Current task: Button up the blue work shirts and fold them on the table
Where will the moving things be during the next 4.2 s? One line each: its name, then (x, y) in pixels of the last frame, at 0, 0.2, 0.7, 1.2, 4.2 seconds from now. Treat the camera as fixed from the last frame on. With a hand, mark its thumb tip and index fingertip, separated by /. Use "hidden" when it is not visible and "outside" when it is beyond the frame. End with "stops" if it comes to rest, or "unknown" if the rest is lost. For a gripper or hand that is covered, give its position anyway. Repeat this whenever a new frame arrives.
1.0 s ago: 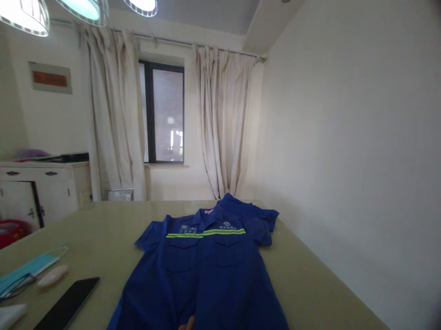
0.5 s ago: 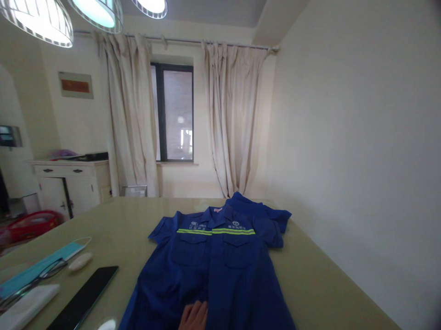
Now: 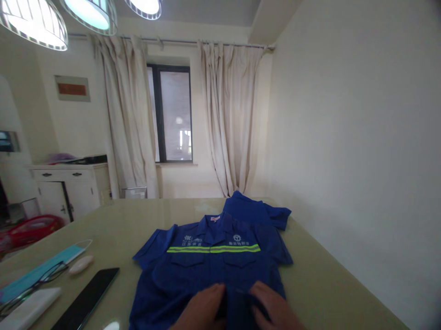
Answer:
blue work shirt with reflective stripes and two chest logos: (210, 282) (212, 277) (212, 272) (152, 216) (139, 233)
blue work shirt with reflective stripes and one chest logo: (254, 211) (254, 211) (254, 211) (254, 211) (214, 283)
left hand: (225, 305)/(230, 292) (220, 271)/(222, 258) (214, 295)/(223, 277) (158, 213)/(163, 208) (177, 294)/(191, 283)
right hand: (253, 305)/(244, 293) (251, 288)/(244, 280) (259, 266)/(257, 260) (259, 267)/(256, 266) (201, 264)/(206, 248)

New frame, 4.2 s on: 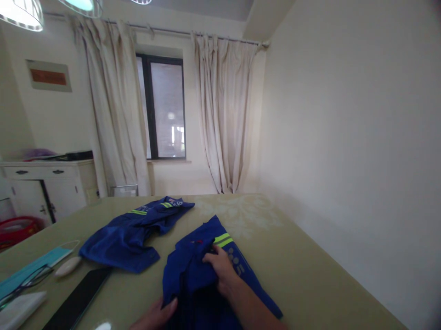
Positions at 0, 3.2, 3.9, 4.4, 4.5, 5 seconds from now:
blue work shirt with reflective stripes and one chest logo: (210, 275) (214, 251) (218, 238) stops
left hand: (174, 288)/(187, 277) (211, 307)/(218, 282) (215, 246)/(217, 236) (203, 245)/(209, 242) (207, 246)/(215, 246) (218, 260)/(226, 253)
right hand: (197, 258)/(201, 243) (249, 310)/(241, 281) (225, 248)/(226, 249) (224, 261)/(227, 265) (226, 253)/(228, 260) (227, 243)/(227, 241)

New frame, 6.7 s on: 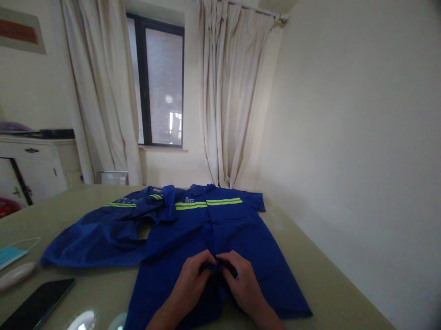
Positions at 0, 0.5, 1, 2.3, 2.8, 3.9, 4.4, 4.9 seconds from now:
blue work shirt with reflective stripes and one chest logo: (214, 246) (216, 247) (215, 249) (209, 253) (210, 255) (214, 256) (212, 262) (213, 257)
left hand: (210, 268)/(217, 269) (211, 285)/(210, 283) (209, 274)/(216, 255) (208, 258)/(208, 266) (208, 257)/(209, 267) (212, 278)/(213, 280) (209, 274)/(211, 287) (211, 252)/(212, 258)
right hand: (224, 268)/(216, 258) (233, 252)/(233, 258) (212, 275)/(215, 254) (212, 274)/(211, 271) (212, 265)/(209, 269) (221, 259)/(219, 261) (216, 258)/(213, 257) (216, 260)/(215, 259)

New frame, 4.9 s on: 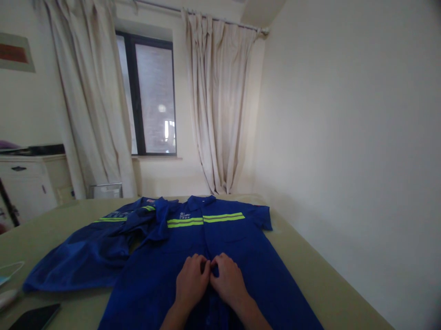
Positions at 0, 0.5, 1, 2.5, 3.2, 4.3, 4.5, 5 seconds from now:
blue work shirt with reflective stripes and one chest logo: (209, 267) (210, 272) (210, 276) (210, 283) (209, 284) (211, 298) (207, 300) (208, 294)
left hand: (207, 262)/(207, 268) (206, 257)/(209, 263) (208, 254)/(211, 259) (206, 256)/(206, 262) (205, 252)/(208, 259) (203, 283)/(209, 278) (198, 295)/(205, 290) (198, 260)/(200, 265)
right hand: (212, 270)/(210, 269) (212, 263)/(209, 267) (213, 260)/(212, 265) (212, 258)/(210, 265) (211, 258)/(208, 262) (214, 269)/(211, 262) (207, 268)/(203, 260) (213, 260)/(208, 252)

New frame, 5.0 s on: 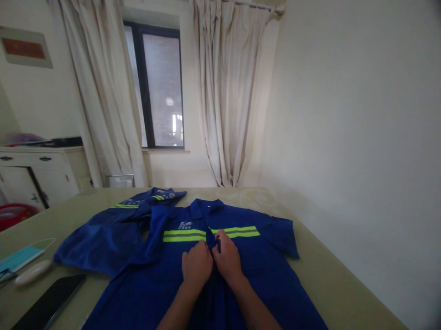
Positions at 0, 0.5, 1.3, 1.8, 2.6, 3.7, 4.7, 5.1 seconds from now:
blue work shirt with reflective stripes and one chest logo: (214, 278) (211, 277) (211, 277) (210, 277) (209, 276) (211, 295) (214, 288) (213, 289)
left hand: (205, 247)/(206, 252) (205, 243)/(207, 244) (205, 242)/(209, 241) (206, 237)/(209, 240) (206, 236)/(209, 238) (205, 261)/(211, 263) (210, 242)/(213, 243) (210, 239)/(213, 240)
right hand: (219, 248)/(215, 240) (212, 248)/(210, 246) (212, 246)/(209, 245) (211, 244)/(210, 244) (211, 243)/(209, 243) (218, 258)/(213, 245) (218, 246)/(215, 246) (217, 243)/(213, 243)

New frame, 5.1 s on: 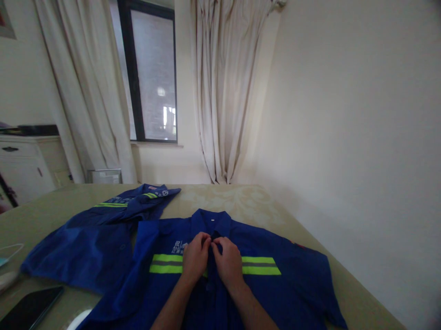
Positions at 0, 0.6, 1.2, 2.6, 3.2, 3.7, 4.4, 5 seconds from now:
left hand: (207, 239)/(210, 239) (210, 237)/(212, 238) (211, 239)/(214, 237) (210, 238)/(212, 236) (211, 238)/(212, 238) (209, 237)/(212, 237) (209, 237)/(213, 238) (209, 252)/(217, 237)
right hand: (215, 243)/(211, 243) (214, 244)/(211, 243) (215, 244)/(211, 242) (214, 242)/(211, 239) (213, 242)/(209, 243) (213, 242)/(208, 243) (214, 241)/(210, 242) (222, 236)/(218, 235)

